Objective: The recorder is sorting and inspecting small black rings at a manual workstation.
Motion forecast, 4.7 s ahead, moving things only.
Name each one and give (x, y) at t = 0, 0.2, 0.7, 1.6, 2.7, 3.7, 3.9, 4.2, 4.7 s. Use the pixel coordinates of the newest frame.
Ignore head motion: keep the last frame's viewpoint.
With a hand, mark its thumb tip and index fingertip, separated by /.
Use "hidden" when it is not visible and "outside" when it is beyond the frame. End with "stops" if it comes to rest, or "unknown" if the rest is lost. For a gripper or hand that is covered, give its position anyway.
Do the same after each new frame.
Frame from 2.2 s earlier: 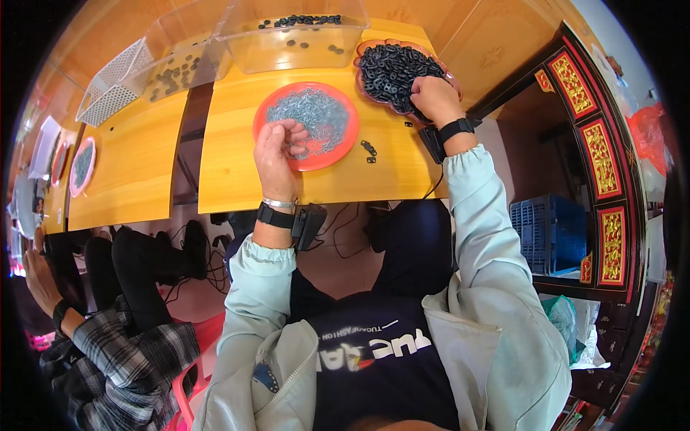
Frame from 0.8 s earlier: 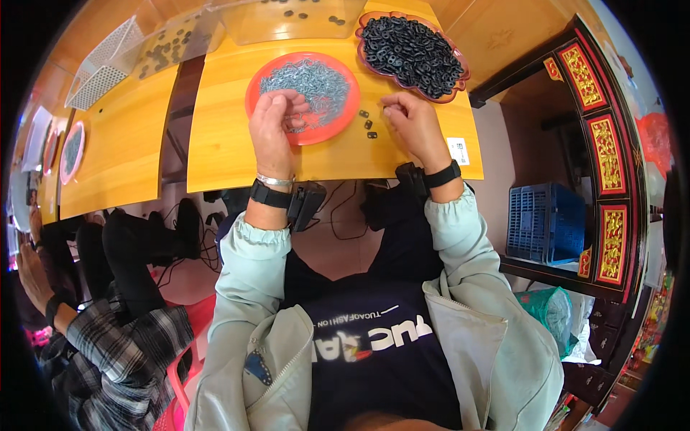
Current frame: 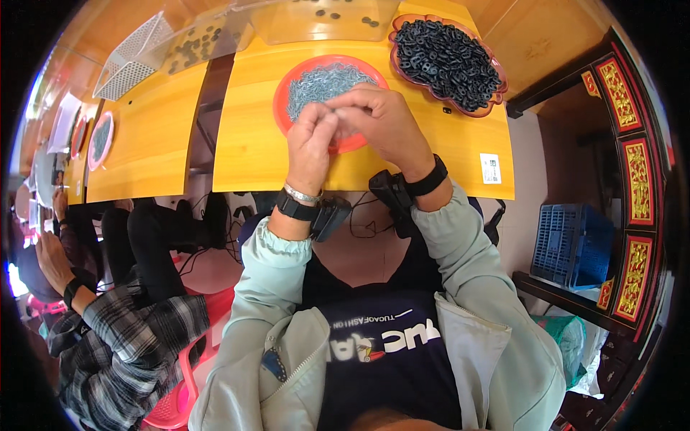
small black plastic insert: hidden (335, 114) (338, 115) hidden hidden (326, 111) (328, 112) (315, 111) hidden
left hand: (330, 117)/(335, 121) (335, 120)/(342, 124) (336, 121)/(342, 129) (321, 114)/(327, 121) (316, 115)/(322, 120) (319, 116)/(329, 116) (319, 116)/(329, 116) (309, 113)/(320, 109) (319, 116)/(330, 113)
right hand: (340, 112)/(330, 106) (348, 113)/(339, 113) (347, 118)/(344, 119) (359, 108)/(357, 100) (353, 104)/(354, 103) (341, 110)/(340, 110) (345, 107)/(345, 104) (345, 105)/(347, 105) (343, 104)/(354, 108)

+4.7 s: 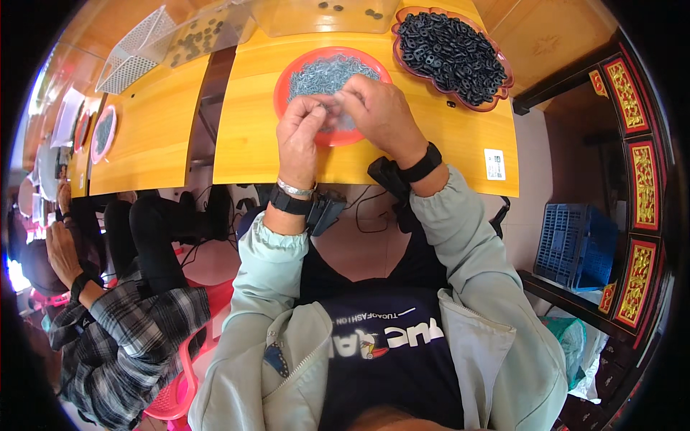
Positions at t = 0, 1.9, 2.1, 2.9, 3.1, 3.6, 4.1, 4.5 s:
left hand: (319, 109)/(330, 105) (323, 110)/(328, 114) (321, 109)/(327, 114) (324, 113)/(328, 118) (326, 112)/(331, 118) (299, 102)/(305, 105) (304, 103)/(310, 106) (306, 98)/(311, 104)
right hand: (343, 96)/(355, 101) (343, 105)/(339, 102) (345, 103)/(340, 101) (338, 107)/(338, 106) (339, 107)/(336, 106) (414, 107)/(416, 104) (411, 107)/(417, 104) (463, 84)/(465, 76)

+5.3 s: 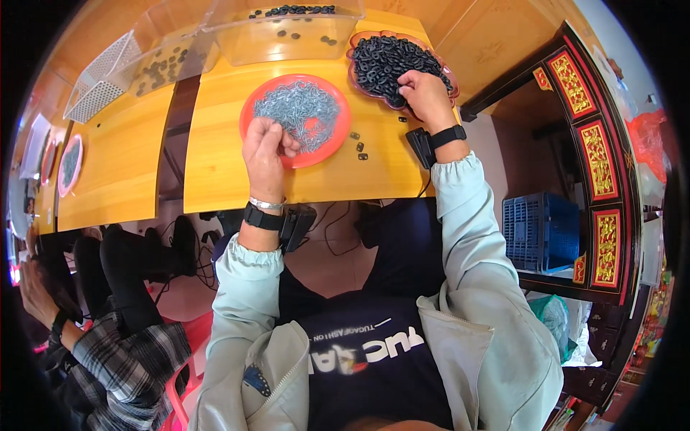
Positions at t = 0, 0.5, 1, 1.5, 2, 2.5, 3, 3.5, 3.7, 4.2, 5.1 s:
black oval plastic ring: hidden (404, 72) (404, 74) (339, 112) (321, 117) (321, 118) (320, 119) (319, 119) (322, 122) (315, 128) (315, 134)
left hand: (276, 126)/(280, 129) (278, 126)/(283, 130) (279, 127)/(283, 131) (297, 134)/(303, 135) (297, 138)/(303, 138) (287, 133)/(294, 134) (289, 133)/(294, 135) (286, 132)/(293, 134) (286, 134)/(291, 137) (297, 137)/(301, 142) (309, 137)/(313, 141)
right hand: (403, 89)/(403, 80) (406, 74)/(403, 63) (410, 76)/(408, 66) (350, 111)/(342, 100) (330, 124)/(321, 108) (321, 126)/(316, 118) (320, 126)/(321, 122) (326, 123)/(316, 112) (331, 123)/(319, 114) (325, 128)/(317, 121) (327, 135)/(317, 128)

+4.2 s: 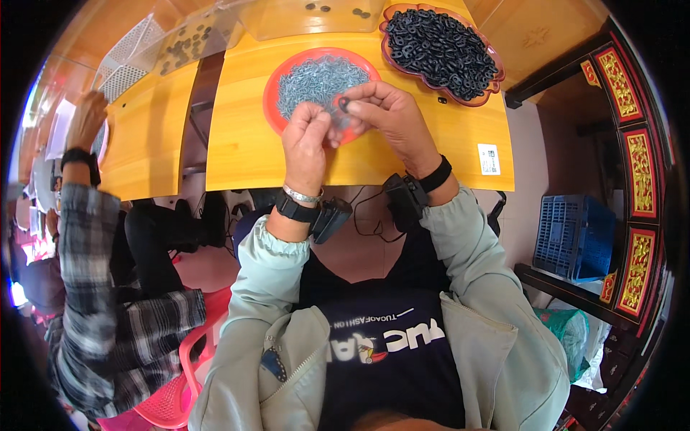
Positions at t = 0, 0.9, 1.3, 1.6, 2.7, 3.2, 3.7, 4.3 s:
black oval plastic ring: (344, 105) (343, 112) (342, 113) (339, 117) (339, 121) (335, 118) hidden hidden
left hand: (324, 115)/(328, 119) (335, 115)/(340, 119) (335, 115)/(350, 88) (332, 118)/(348, 90) (337, 125)/(354, 101) (314, 116)/(333, 93) (273, 98)/(298, 88) (290, 86)/(312, 85)
right hand: (355, 106)/(347, 98) (357, 113)/(346, 105) (357, 116)/(348, 106) (353, 118)/(345, 111) (354, 124)/(344, 118) (349, 117)/(341, 114) outside (394, 109)/(397, 104)

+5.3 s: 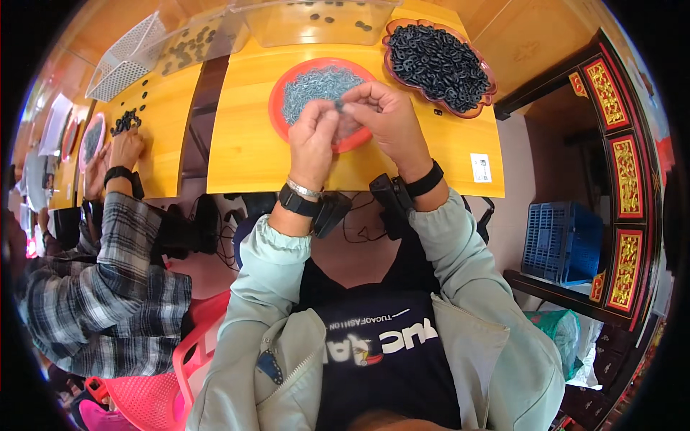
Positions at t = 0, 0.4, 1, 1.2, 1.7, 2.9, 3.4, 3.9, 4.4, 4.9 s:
left hand: (333, 113)/(339, 109) (333, 114)/(338, 113) (286, 99)/(291, 100) (281, 98)/(286, 100) (284, 99)/(288, 100) (301, 106)/(306, 110) (306, 108)/(309, 111) stops
right hand: (350, 107)/(346, 98) (346, 111)/(344, 105) (338, 104)/(345, 102) (336, 101)/(339, 102) (328, 88)/(328, 85) (320, 98)/(316, 99) (320, 100)/(317, 101) (324, 104)/(321, 104) stops

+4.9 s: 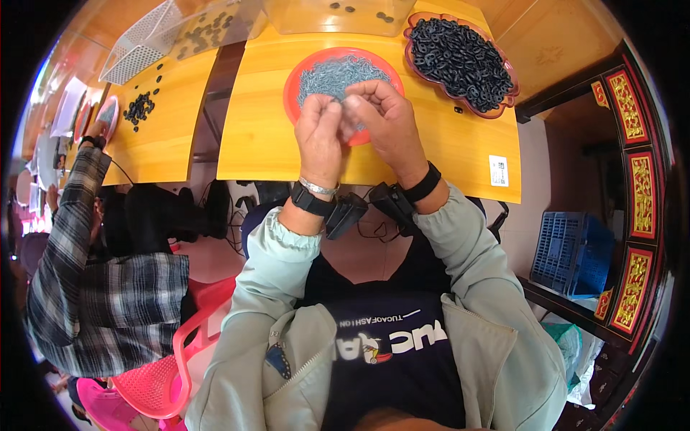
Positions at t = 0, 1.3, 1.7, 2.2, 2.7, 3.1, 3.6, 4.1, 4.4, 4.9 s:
black oval plastic ring: hidden hidden hidden hidden (433, 76) (404, 85) (362, 98) (351, 104) (352, 107) (355, 111)
left hand: (335, 103)/(337, 106) (323, 102)/(327, 105) (321, 94)/(325, 99) (326, 95)/(330, 100) (330, 99)/(334, 103) (334, 101)/(337, 106) (327, 109)/(333, 110) unknown
right hand: (353, 101)/(348, 96) (433, 82)/(430, 76) (478, 91)/(478, 88) (481, 74)/(482, 69) (444, 79)/(427, 57) (413, 87)/(400, 73) (371, 102)/(358, 87) (362, 112)/(345, 96) (360, 119)/(346, 100) (362, 103)/(353, 110)

